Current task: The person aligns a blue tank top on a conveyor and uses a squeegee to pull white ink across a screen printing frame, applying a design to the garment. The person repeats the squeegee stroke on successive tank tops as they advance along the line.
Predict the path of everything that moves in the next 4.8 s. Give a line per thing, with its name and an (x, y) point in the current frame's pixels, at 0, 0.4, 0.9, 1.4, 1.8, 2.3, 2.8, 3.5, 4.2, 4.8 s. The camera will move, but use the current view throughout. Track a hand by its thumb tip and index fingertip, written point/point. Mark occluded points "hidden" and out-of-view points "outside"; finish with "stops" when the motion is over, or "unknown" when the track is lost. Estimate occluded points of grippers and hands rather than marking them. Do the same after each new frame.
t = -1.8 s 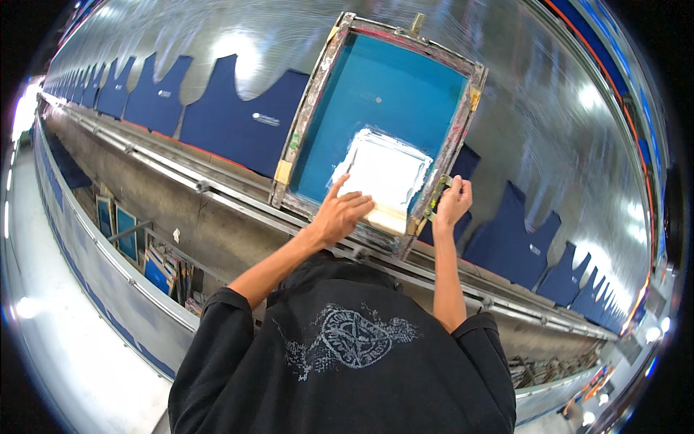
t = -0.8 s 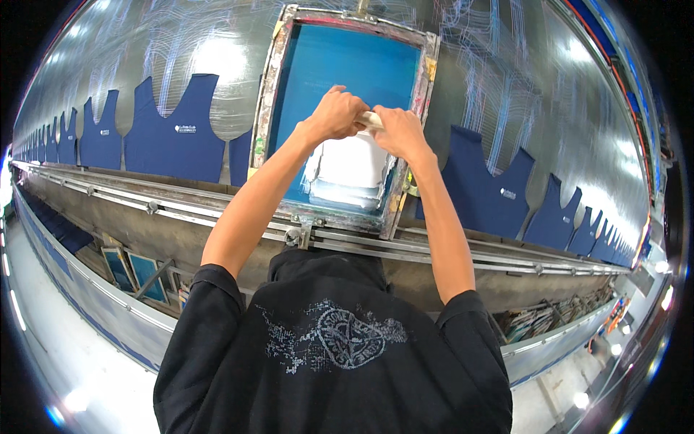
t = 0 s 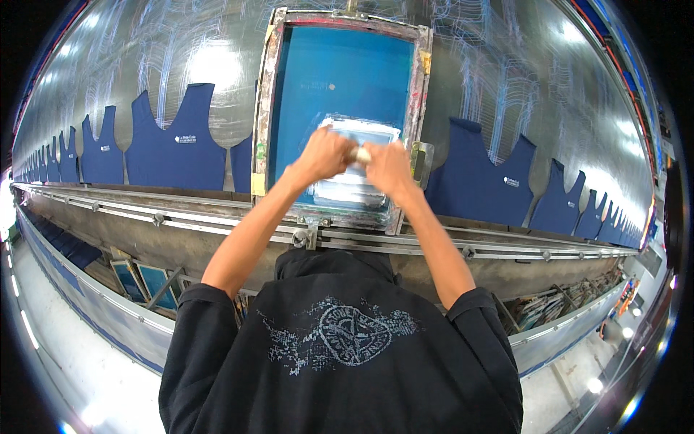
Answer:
screen printing frame with blue mesh: (342, 117) (342, 117) (343, 121) (328, 112) (332, 110) (333, 108) (333, 108) (333, 108) (272, 104) (163, 113)
wooden-handled squeegee: (359, 155) (354, 189) (356, 165) (351, 204) (357, 195) (354, 150) (348, 161) (347, 181) (290, 207) (169, 186)
left hand: (346, 159)/(348, 155) (345, 192)/(348, 187) (336, 167)/(351, 158) (322, 205)/(338, 194) (333, 199)/(342, 191) (343, 156)/(342, 150) (334, 161)/(338, 160) (327, 183)/(332, 174) (264, 209)/(279, 193) (155, 191)/(161, 177)
right hand: (368, 161)/(367, 158) (361, 195)/(360, 185) (441, 133)/(433, 146) (425, 139)/(422, 153) (429, 136)/(427, 146) (359, 156)/(362, 150) (357, 168)/(355, 161) (353, 193)/(367, 168) (385, 126)/(380, 142) (229, 110)/(235, 121)

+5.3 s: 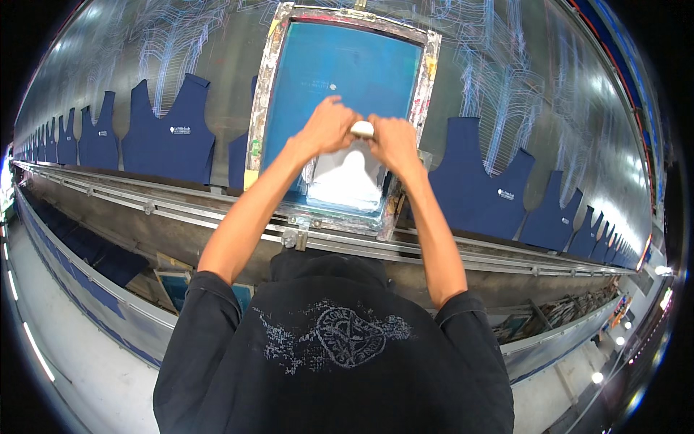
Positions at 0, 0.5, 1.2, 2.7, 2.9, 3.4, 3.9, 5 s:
screen printing frame with blue mesh: (343, 117) (343, 117) (343, 117) (343, 117) (343, 117) (343, 117) (343, 117) (159, 104)
wooden-handled squeegee: (362, 129) (357, 145) (346, 188) (185, 152) (185, 107) (184, 112) (184, 111) (144, 175)
left hand: (346, 141)/(355, 132) (339, 154)/(354, 141) (332, 186)/(343, 176) (176, 153)/(182, 145) (179, 118)/(186, 111) (176, 125)/(182, 118) (175, 125)/(184, 117) (136, 178)/(138, 165)
right hand: (367, 143)/(370, 133) (366, 157)/(365, 153) (358, 195)/(367, 176) (213, 105)/(231, 96) (184, 116)/(192, 103) (191, 124)/(190, 122) (192, 123)/(192, 120) (186, 106)/(186, 118)

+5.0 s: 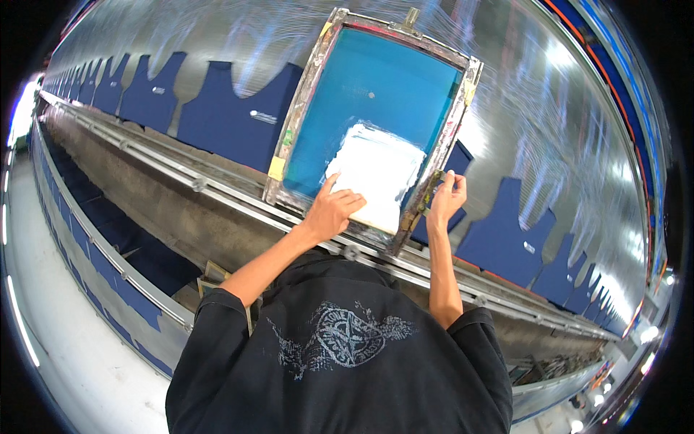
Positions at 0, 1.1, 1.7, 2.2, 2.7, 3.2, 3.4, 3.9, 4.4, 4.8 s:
screen printing frame with blue mesh: (373, 129) (263, 94) (263, 94) (263, 94) (272, 100) (215, 81) (190, 80) (179, 79) stops
wooden-handled squeegee: (369, 217) (271, 115) (256, 145) (250, 156) (267, 121) (188, 142) (161, 132) (166, 104) (159, 107) (158, 110)
left hand: (343, 213)/(361, 201) (256, 121)/(266, 120) (248, 141)/(255, 139) (243, 153)/(250, 153) (251, 125)/(262, 115) (176, 145)/(186, 133) (151, 134)/(158, 125) (158, 107)/(166, 100) (157, 108)/(160, 106) (154, 111)/(156, 109)
right hand: (451, 170)/(445, 180) (274, 123)/(278, 119) (268, 147)/(265, 145) (260, 156)/(261, 153) (330, 119)/(333, 131) (250, 93)/(247, 103) (213, 87)/(210, 97) (179, 76)/(192, 70) (164, 105)/(162, 103) (163, 108)/(162, 106)

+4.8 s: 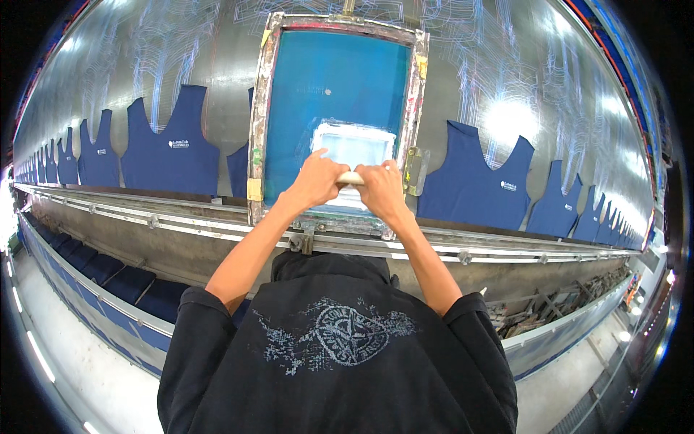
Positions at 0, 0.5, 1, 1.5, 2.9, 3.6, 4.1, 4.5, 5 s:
screen printing frame with blue mesh: (338, 122) (338, 122) (343, 115) (255, 104) (203, 118) (203, 118) (198, 119) (167, 117) (120, 134)
wooden-handled squeegee: (350, 178) (344, 194) (365, 156) (254, 188) (182, 122) (175, 174) (177, 149) (150, 191) (108, 185)
left hand: (338, 179)/(343, 176) (334, 194)/(341, 190) (341, 161)/(352, 153) (236, 198)/(245, 184) (182, 142)/(184, 135) (171, 177)/(173, 175) (165, 159)/(172, 146) (141, 198)/(143, 183) (104, 192)/(106, 182)
right hand: (365, 175)/(362, 173) (358, 195)/(356, 187) (427, 142)/(423, 154) (321, 124)/(323, 137) (183, 137)/(185, 130) (181, 176)/(181, 172) (223, 122)/(229, 135) (187, 124)/(188, 135) (132, 133)/(137, 140)

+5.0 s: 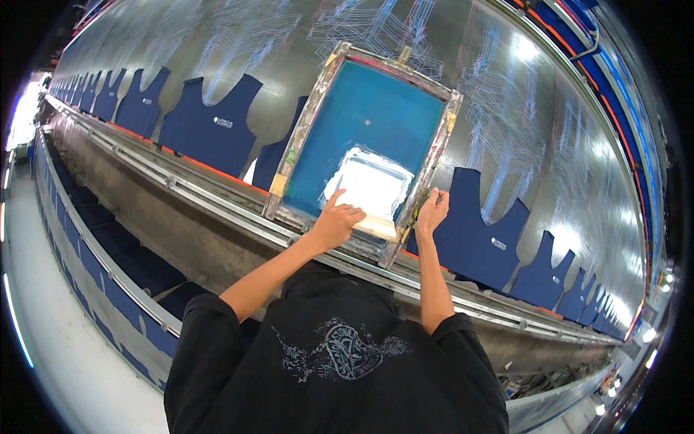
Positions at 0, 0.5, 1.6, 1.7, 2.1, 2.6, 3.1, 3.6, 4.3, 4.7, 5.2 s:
screen printing frame with blue mesh: (364, 151) (367, 148) (367, 148) (367, 148) (367, 148) (362, 150) (249, 106) (231, 102) stops
wooden-handled squeegee: (370, 224) (369, 202) (372, 186) (381, 161) (367, 202) (350, 233) (235, 169) (241, 132) (240, 107) (239, 112) (236, 133)
left hand: (348, 224)/(364, 215) (356, 199)/(362, 192) (363, 188)/(368, 183) (371, 168)/(375, 163) (351, 200)/(359, 194) (327, 224)/(347, 213) (220, 168)/(232, 159) (229, 133)/(238, 127) (233, 113)/(237, 112) (231, 120)/(238, 116) (224, 135)/(231, 130)
right hand: (438, 189)/(434, 197) (436, 182)/(442, 182) (378, 189)/(380, 187) (384, 173)/(385, 171) (383, 209)/(398, 194) (439, 186)/(433, 198) (308, 130)/(303, 140) (267, 108)/(280, 103) (240, 115)/(242, 112) (240, 119)/(242, 115) (240, 135)/(257, 122)

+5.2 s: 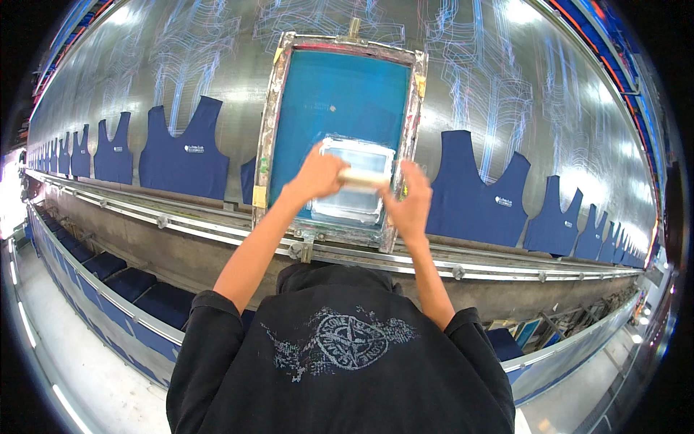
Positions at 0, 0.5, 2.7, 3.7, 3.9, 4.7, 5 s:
screen printing frame with blue mesh: (340, 138) (338, 139) (200, 126) (205, 125) (209, 122) (202, 123) (202, 123)
wooden-handled squeegee: (357, 177) (345, 228) (207, 142) (201, 193) (206, 185) (206, 123) (202, 173)
left hand: (341, 180)/(347, 173) (319, 225)/(335, 212) (201, 149)/(207, 143) (189, 199)/(195, 184) (192, 192)/(200, 179) (203, 133)/(209, 126) (198, 168)/(202, 166)
right hand: (387, 183)/(405, 167) (426, 157)/(423, 171) (214, 147)/(213, 145) (257, 130)/(253, 143) (262, 130)/(259, 142) (204, 129)/(210, 119) (209, 171)/(209, 167)

